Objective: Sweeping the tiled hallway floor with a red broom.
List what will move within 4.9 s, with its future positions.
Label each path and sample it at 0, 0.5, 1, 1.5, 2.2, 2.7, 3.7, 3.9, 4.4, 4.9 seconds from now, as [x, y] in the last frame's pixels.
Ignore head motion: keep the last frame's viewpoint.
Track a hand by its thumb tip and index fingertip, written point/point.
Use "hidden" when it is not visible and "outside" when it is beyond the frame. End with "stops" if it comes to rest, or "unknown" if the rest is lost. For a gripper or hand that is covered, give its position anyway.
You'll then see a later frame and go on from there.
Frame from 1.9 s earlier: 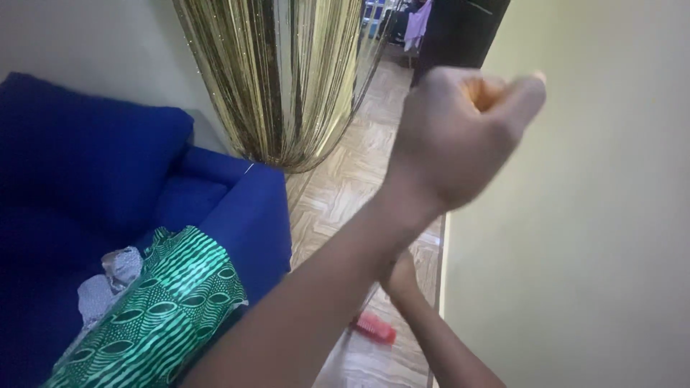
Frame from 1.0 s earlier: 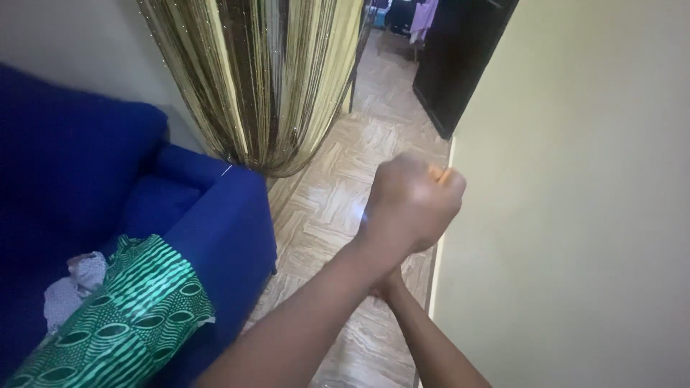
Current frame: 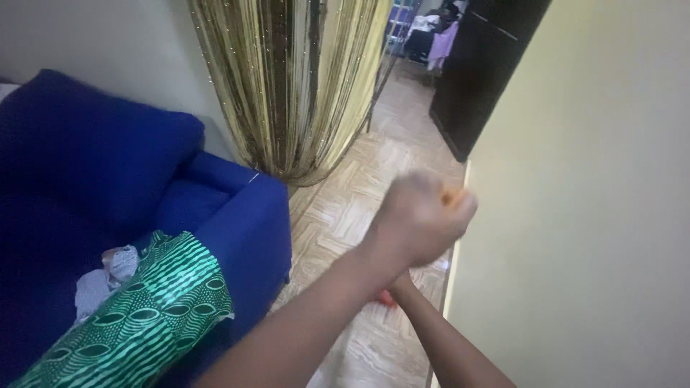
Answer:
red broom with metal handle: [384, 296] [350, 297] [338, 344] [387, 273] [395, 316] [369, 369] [373, 315] [359, 334] [360, 361] [382, 292]
left hand: [469, 195]/[444, 225] [408, 194]/[394, 222] [485, 135]/[447, 186] [528, 262]/[485, 287] [475, 249]/[442, 274] [543, 201]/[474, 264] [447, 229]/[419, 261] [475, 182]/[432, 236] [578, 169]/[495, 237] [487, 283]/[450, 298]
right hand: [367, 255]/[364, 245] [335, 263]/[329, 254] [326, 314]/[331, 315] [419, 260]/[407, 254] [393, 288]/[392, 284] [363, 331]/[370, 316] [359, 277]/[352, 267] [350, 290]/[357, 282] [364, 298]/[366, 281] [398, 288]/[397, 275]

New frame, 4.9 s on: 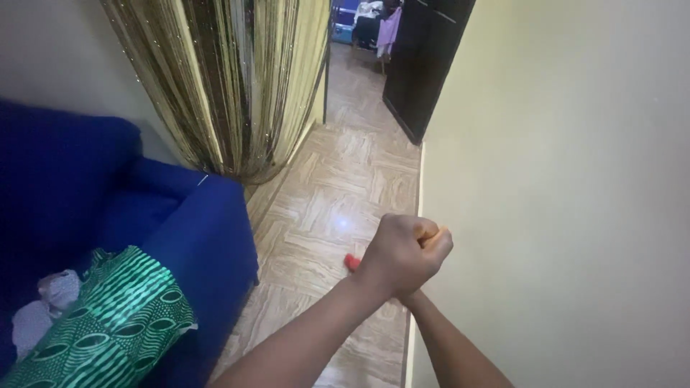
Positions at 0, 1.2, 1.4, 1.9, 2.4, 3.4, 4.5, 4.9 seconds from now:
red broom with metal handle: [354, 263] [334, 292] [302, 243] [315, 302] [329, 325] [368, 287] [370, 293] [309, 317]
left hand: [443, 232]/[413, 251] [421, 120]/[382, 180] [381, 200]/[360, 231] [359, 153]/[348, 191] [459, 74]/[425, 136] [430, 194]/[402, 223] [413, 217]/[398, 239] [358, 146]/[338, 187]
right hand: [369, 261]/[367, 250] [327, 259]/[327, 245] [325, 246]/[325, 234] [298, 265]/[298, 250] [316, 301]/[316, 294] [359, 268]/[365, 261] [347, 259]/[340, 253] [300, 281]/[307, 278]

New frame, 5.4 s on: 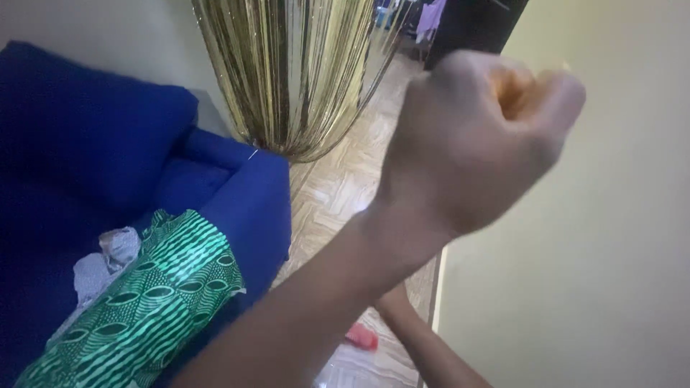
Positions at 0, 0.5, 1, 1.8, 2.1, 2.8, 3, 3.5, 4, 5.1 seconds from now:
red broom with metal handle: [360, 335] [329, 246] [333, 306] [375, 242] [384, 248] [456, 245] [477, 247] [441, 222] [456, 268] [482, 284]
left hand: [552, 81]/[499, 156] [435, 194]/[418, 217] [426, 106]/[401, 154] [511, 171]/[486, 206] [471, 217]/[454, 237] [629, 116]/[579, 164] outside/[628, 161] [549, 215]/[517, 227] [555, 182]/[530, 202] [673, 144]/[618, 186]
right hand: [349, 263]/[358, 250] [363, 231]/[355, 236] [309, 254]/[305, 242] [390, 239]/[382, 224] [388, 250]/[396, 230] [400, 260]/[419, 266] [418, 253]/[430, 261] [432, 230]/[437, 222] [444, 224]/[435, 234] [429, 265]/[434, 277]

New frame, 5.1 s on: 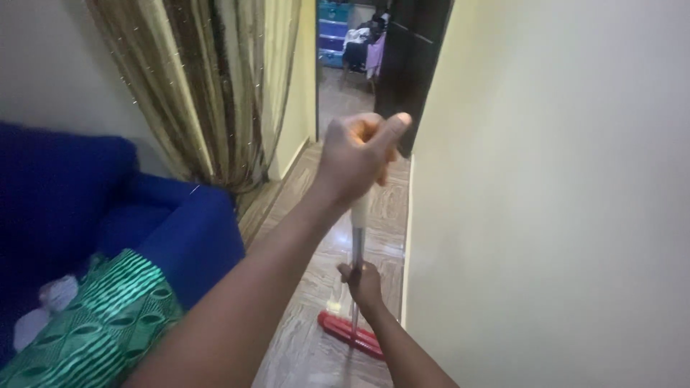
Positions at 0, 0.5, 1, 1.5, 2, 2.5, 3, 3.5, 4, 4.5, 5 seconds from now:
red broom with metal handle: [357, 264] [366, 288] [365, 304] [365, 248] [383, 291] [374, 264] [368, 302] [360, 269] [361, 252] [365, 266] [359, 256]
left hand: [402, 115]/[388, 154] [440, 183]/[403, 222] [424, 178]/[407, 212] [418, 71]/[405, 105] [459, 206]/[438, 227] [436, 106]/[423, 136] [427, 205]/[414, 229] [415, 113]/[403, 146] [414, 131]/[400, 163] [404, 145]/[395, 171] [410, 96]/[398, 128]
right hand: [339, 264]/[347, 274] [358, 268]/[366, 277] [356, 270]/[361, 278] [343, 259]/[349, 272] [373, 258]/[379, 243] [355, 265]/[361, 279] [357, 263]/[355, 258] [340, 266]/[349, 285] [346, 244]/[353, 251] [347, 263]/[356, 274] [340, 257]/[347, 273]

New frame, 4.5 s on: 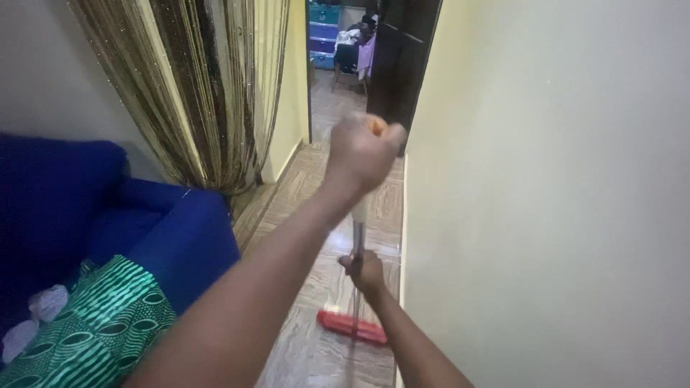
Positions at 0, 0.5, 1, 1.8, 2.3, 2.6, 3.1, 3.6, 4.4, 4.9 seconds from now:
red broom with metal handle: [357, 259] [350, 248] [337, 285] [330, 250] [366, 296] [372, 271] [342, 258] [346, 290] [336, 263] [340, 277]
left hand: [393, 134]/[384, 160] [396, 82]/[384, 114] [383, 164]/[377, 190] [372, 64]/[361, 102] [430, 216]/[404, 239] [433, 149]/[420, 180] [359, 68]/[363, 111] [408, 185]/[383, 210] [361, 88]/[350, 121] [392, 168]/[379, 196]
right hand: [340, 258]/[350, 270] [333, 251]/[340, 267] [331, 256]/[328, 251] [313, 268]/[326, 277] [360, 257]/[356, 246] [357, 264]/[368, 278] [327, 276]/[341, 279] [343, 244]/[347, 236] [323, 276]/[334, 286] [332, 248]/[338, 253]

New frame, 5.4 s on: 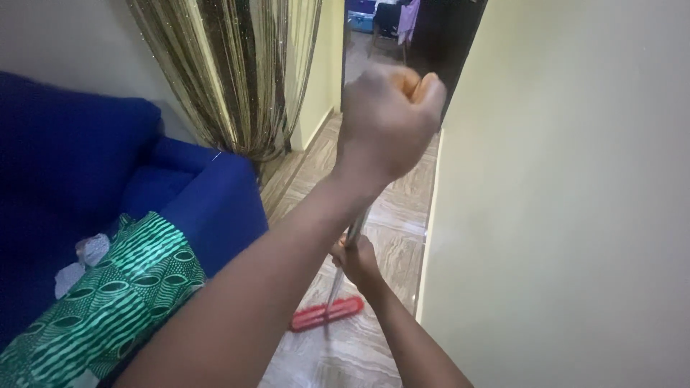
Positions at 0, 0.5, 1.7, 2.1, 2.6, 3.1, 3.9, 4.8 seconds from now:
red broom with metal handle: [341, 269] [367, 235] [376, 222] [338, 188] [324, 211] [330, 214] [364, 161] [337, 89]
left hand: [428, 79]/[416, 125] [425, 30]/[411, 90] [475, 11]/[445, 67] [412, 157]/[391, 174] [355, 84]/[342, 118] [378, 68]/[357, 110] [386, 27]/[374, 63] [389, 43]/[378, 58]
right hand: [339, 231]/[341, 256] [347, 243]/[356, 254] [358, 227]/[370, 240] [366, 187]/[360, 179] [321, 213]/[323, 215] [328, 203]/[338, 208] [347, 189]/[351, 203] [379, 103]/[367, 104]

